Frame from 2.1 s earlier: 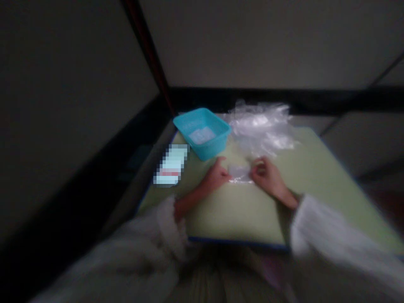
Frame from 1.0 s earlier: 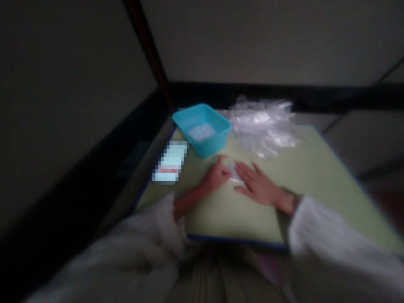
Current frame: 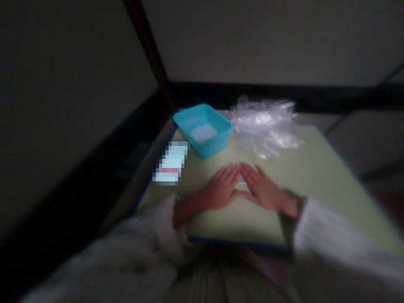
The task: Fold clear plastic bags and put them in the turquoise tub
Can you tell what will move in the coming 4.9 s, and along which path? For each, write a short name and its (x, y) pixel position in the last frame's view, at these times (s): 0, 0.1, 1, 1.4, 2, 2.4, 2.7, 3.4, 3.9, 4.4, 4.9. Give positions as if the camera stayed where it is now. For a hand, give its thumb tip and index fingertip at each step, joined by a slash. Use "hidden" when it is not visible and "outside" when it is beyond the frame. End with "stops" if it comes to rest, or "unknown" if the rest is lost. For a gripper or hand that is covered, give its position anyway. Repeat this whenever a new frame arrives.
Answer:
left hand: (242, 194)/(241, 173) (242, 195)/(241, 173) (244, 197)/(240, 171) (240, 196)/(239, 171) (235, 195)/(237, 170) (233, 187)/(236, 166) (233, 189)/(237, 171) (232, 182)/(237, 172) (235, 178)/(236, 185) (229, 177)/(232, 175) (239, 178)/(239, 174)
right hand: (239, 197)/(239, 170) (239, 197)/(238, 170) (239, 199)/(240, 168) (239, 199)/(239, 169) (240, 200)/(239, 170) (250, 188)/(247, 185) (250, 185)/(245, 184) (253, 182)/(248, 180) (261, 173)/(259, 177) (251, 178)/(245, 174) (250, 174)/(245, 171)

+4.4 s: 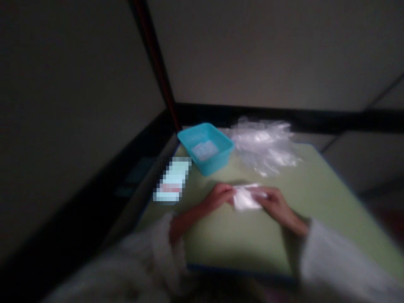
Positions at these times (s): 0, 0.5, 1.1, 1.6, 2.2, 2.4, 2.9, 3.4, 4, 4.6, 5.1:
folded clear plastic bag: (247, 197) (246, 193) (244, 193) (245, 193) (246, 191) (245, 192) (245, 190) (244, 190) (243, 187) stops
left hand: (230, 194)/(233, 192) (240, 196)/(240, 192) (238, 198)/(240, 184) (240, 198)/(238, 178) (238, 195)/(237, 178) (239, 195)/(240, 185) (237, 195)/(237, 182) (239, 195)/(238, 182) (237, 192)/(236, 178) stops
right hand: (252, 196)/(246, 192) (251, 192)/(246, 189) (249, 194)/(245, 184) (249, 194)/(248, 177) (250, 192)/(250, 175) (249, 193)/(247, 177) (258, 186)/(254, 174) (256, 187)/(254, 172) (256, 187)/(259, 190) (253, 189)/(257, 193) (251, 192)/(256, 195)

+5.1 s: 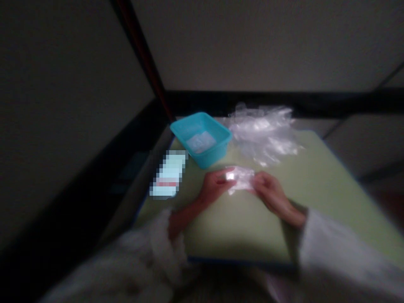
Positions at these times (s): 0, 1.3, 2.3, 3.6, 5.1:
folded clear plastic bag: (241, 179) (241, 179) (244, 181) (245, 179) (232, 157)
turquoise plastic tub: (201, 139) (201, 139) (201, 139) (201, 140) (242, 158)
left hand: (236, 183)/(234, 170) (240, 187)/(236, 171) (239, 187)/(239, 170) (184, 145)/(179, 154) (221, 170)/(214, 178)
right hand: (251, 183)/(257, 186) (250, 184)/(251, 168) (249, 185)/(247, 172) (254, 179)/(258, 180) (239, 161)/(231, 160)

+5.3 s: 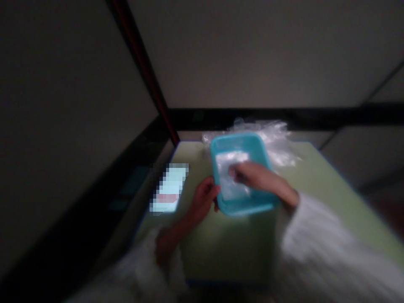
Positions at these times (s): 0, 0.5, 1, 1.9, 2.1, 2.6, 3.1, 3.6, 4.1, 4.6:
right hand: (237, 178)/(231, 177) (237, 178)/(234, 176) (240, 174)/(233, 170) (241, 183)/(237, 184) (241, 182)/(237, 183) (243, 177)/(236, 177) (243, 174)/(234, 172) (232, 182)/(231, 183) (228, 190)/(228, 186) (226, 188)/(221, 176)

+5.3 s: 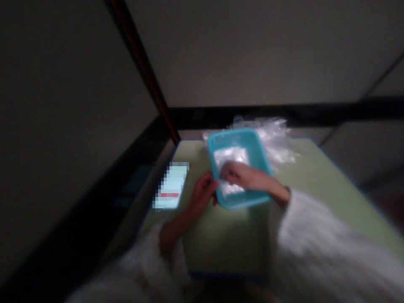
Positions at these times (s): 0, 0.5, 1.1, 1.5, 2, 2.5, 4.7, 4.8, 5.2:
folded clear plastic bag: (230, 171) (230, 171) (229, 169) (229, 169) (229, 168) (227, 169) (199, 149) stops
turquoise plastic tub: (239, 168) (238, 167) (238, 167) (238, 167) (238, 166) (234, 165) (199, 148) stops
clear plastic bag: hidden hidden hidden hidden hidden hidden (271, 154) (270, 154) (264, 160)
left hand: (221, 182)/(216, 187) (221, 182)/(216, 186) (221, 182)/(215, 187) (221, 182)/(215, 188) (220, 182)/(214, 186) (218, 178)/(212, 183) (195, 163)/(195, 172) (209, 170)/(207, 178) (230, 192)/(229, 192)
right hand: (226, 177)/(222, 181) (233, 179)/(223, 174) (234, 177)/(228, 177) (234, 181)/(225, 177) (233, 179)/(226, 175) (240, 172)/(231, 170) (266, 174)/(265, 165) (264, 173)/(266, 162) (259, 184)/(255, 171)

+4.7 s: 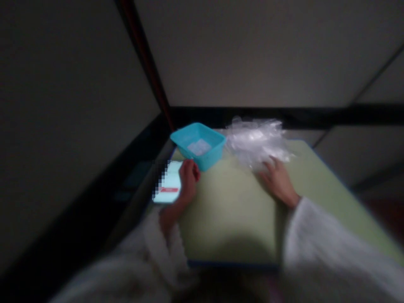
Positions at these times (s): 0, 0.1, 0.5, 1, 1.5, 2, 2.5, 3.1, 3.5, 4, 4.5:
clear plastic bag: (266, 153) (266, 154) (260, 159) (259, 160) (260, 161) (258, 162) (258, 163) (247, 174) (235, 183) (233, 214) (226, 216)
left hand: (194, 160)/(194, 169) (207, 167)/(205, 175) (227, 188)/(226, 188) (227, 190)/(229, 190) (226, 190)/(229, 191) (227, 190)/(229, 191) (227, 190)/(229, 191) (225, 191)/(234, 179) (230, 195)/(226, 203) (231, 229)/(224, 236) (229, 198)/(237, 201)
right hand: (261, 173)/(261, 164) (260, 172)/(262, 161) (255, 182)/(251, 170) (255, 185)/(247, 176) (257, 176)/(259, 163) (250, 181)/(246, 168) (252, 178)/(251, 164) (242, 197)/(231, 183) (256, 181)/(248, 178) (254, 171)/(252, 170) (257, 170)/(255, 169)

